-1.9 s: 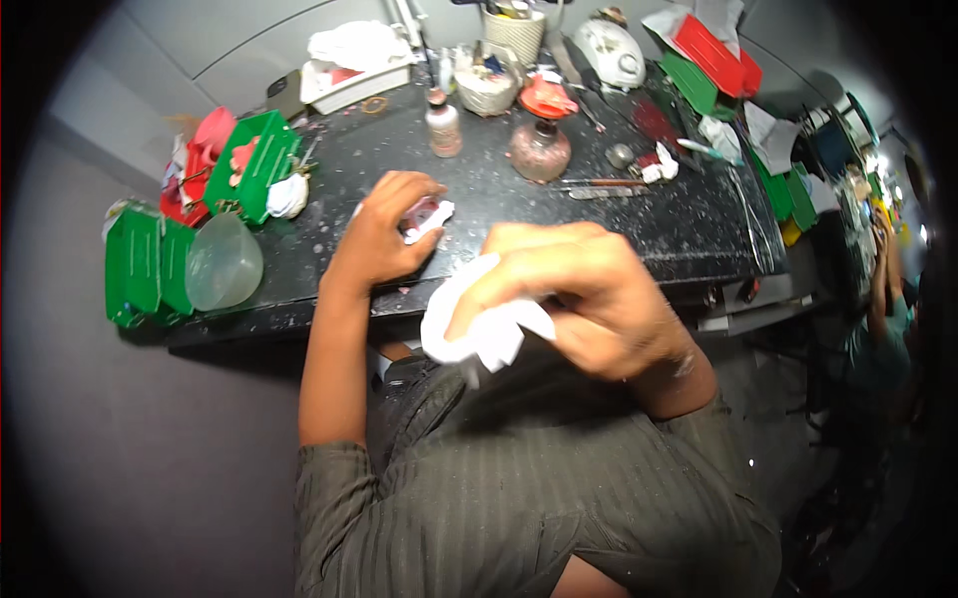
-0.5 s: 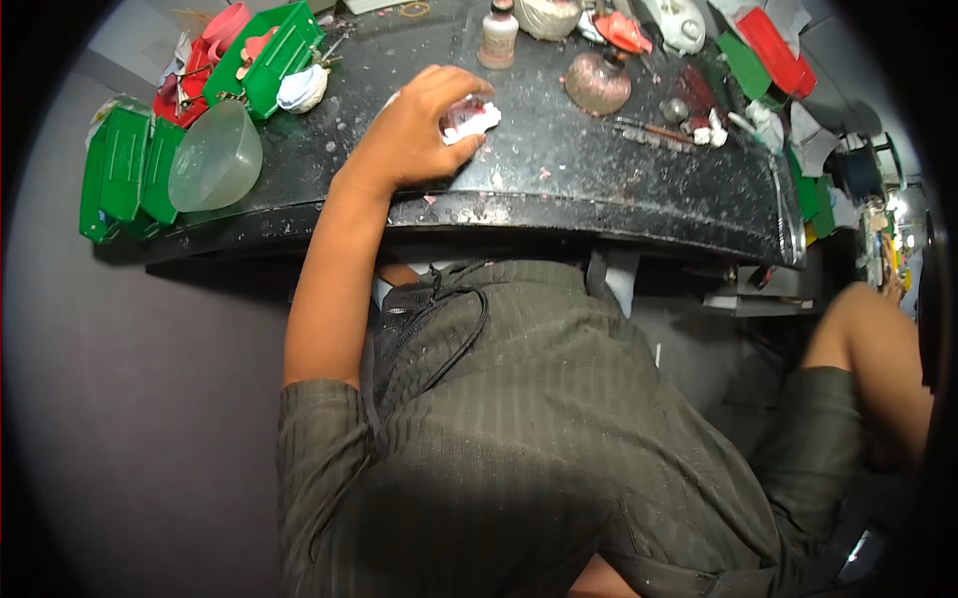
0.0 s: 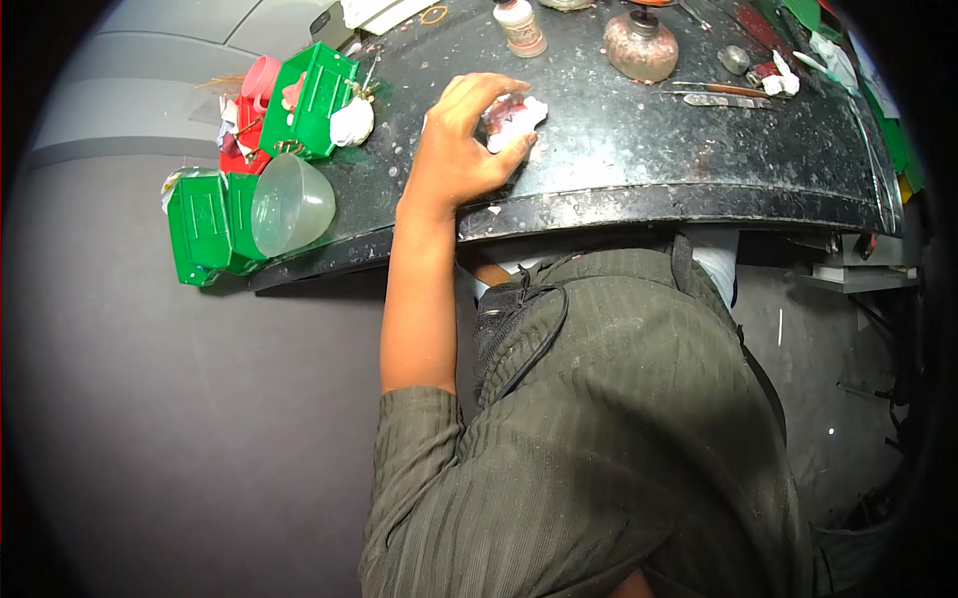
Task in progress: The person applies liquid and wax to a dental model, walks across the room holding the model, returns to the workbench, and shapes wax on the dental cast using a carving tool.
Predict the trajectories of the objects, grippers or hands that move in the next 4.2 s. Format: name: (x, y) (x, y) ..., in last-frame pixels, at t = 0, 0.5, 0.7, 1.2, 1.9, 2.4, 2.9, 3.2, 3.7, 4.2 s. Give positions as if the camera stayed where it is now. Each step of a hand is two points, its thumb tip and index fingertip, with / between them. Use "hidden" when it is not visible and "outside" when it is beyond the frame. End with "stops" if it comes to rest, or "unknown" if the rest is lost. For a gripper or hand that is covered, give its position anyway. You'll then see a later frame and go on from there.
white dental cast with pink wax: (513, 121) (512, 127) (516, 126) (534, 118) (544, 114) (569, 93) (580, 92) (581, 86) stops
wooden-handled wax knife: (728, 88) (728, 88) (728, 88) (728, 88) (728, 88) (709, 82) outside outside (737, 6) (734, 13)
left hand: (529, 134)/(524, 90) (524, 143)/(521, 99) (530, 142)/(527, 98) (550, 134)/(546, 91) (558, 138)/(554, 82) (579, 127)/(569, 61) (584, 129)/(573, 70) (588, 117)/(570, 59) (586, 118)/(562, 56) (581, 116)/(556, 53)

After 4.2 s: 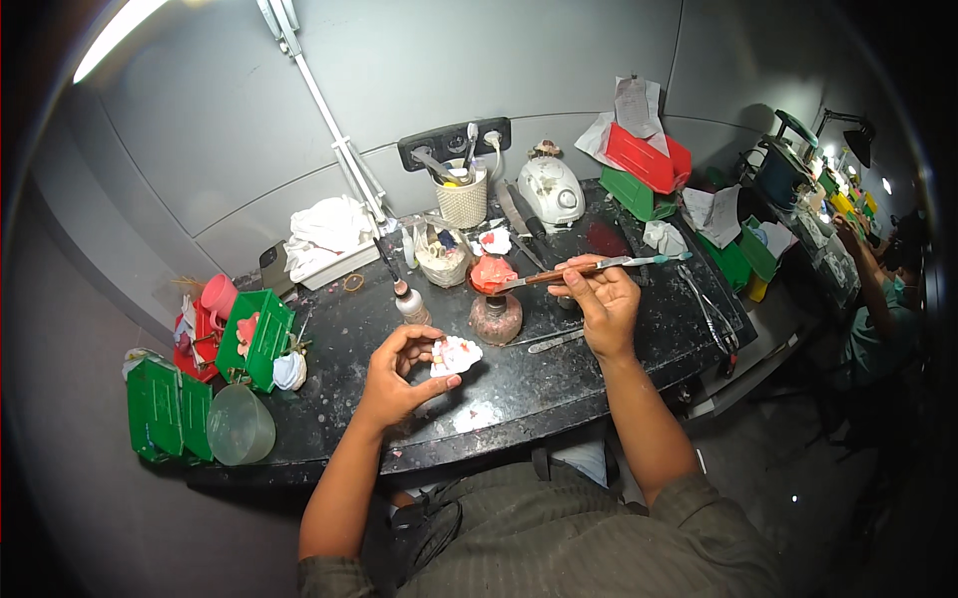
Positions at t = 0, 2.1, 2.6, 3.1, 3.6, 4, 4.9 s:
wooden-handled wax knife: (561, 274) (573, 285) (566, 281) (559, 280) (573, 283) (551, 301) (538, 316)
left hand: (457, 382)/(440, 334) (455, 368)/(441, 321) (457, 370)/(443, 323) (453, 363)/(441, 320) (434, 345)/(440, 323) (440, 348)/(445, 324) (449, 354)/(450, 327)
right hand: (572, 271)/(570, 262) (582, 285)/(580, 274) (577, 280)/(576, 268) (568, 281)/(567, 269) (580, 281)/(579, 272) (562, 300)/(556, 287) (542, 320)/(536, 305)

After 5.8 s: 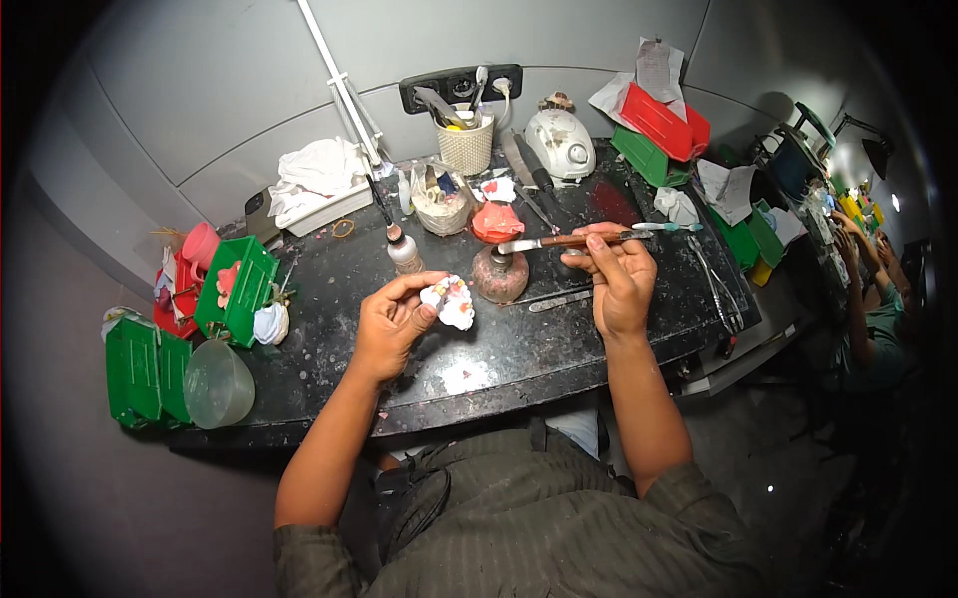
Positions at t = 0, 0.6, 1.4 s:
wooden-handled wax knife: (575, 239) (577, 240) (538, 275)
right hand: (596, 237)/(590, 226) (593, 238)/(589, 228) (545, 276)/(539, 261)

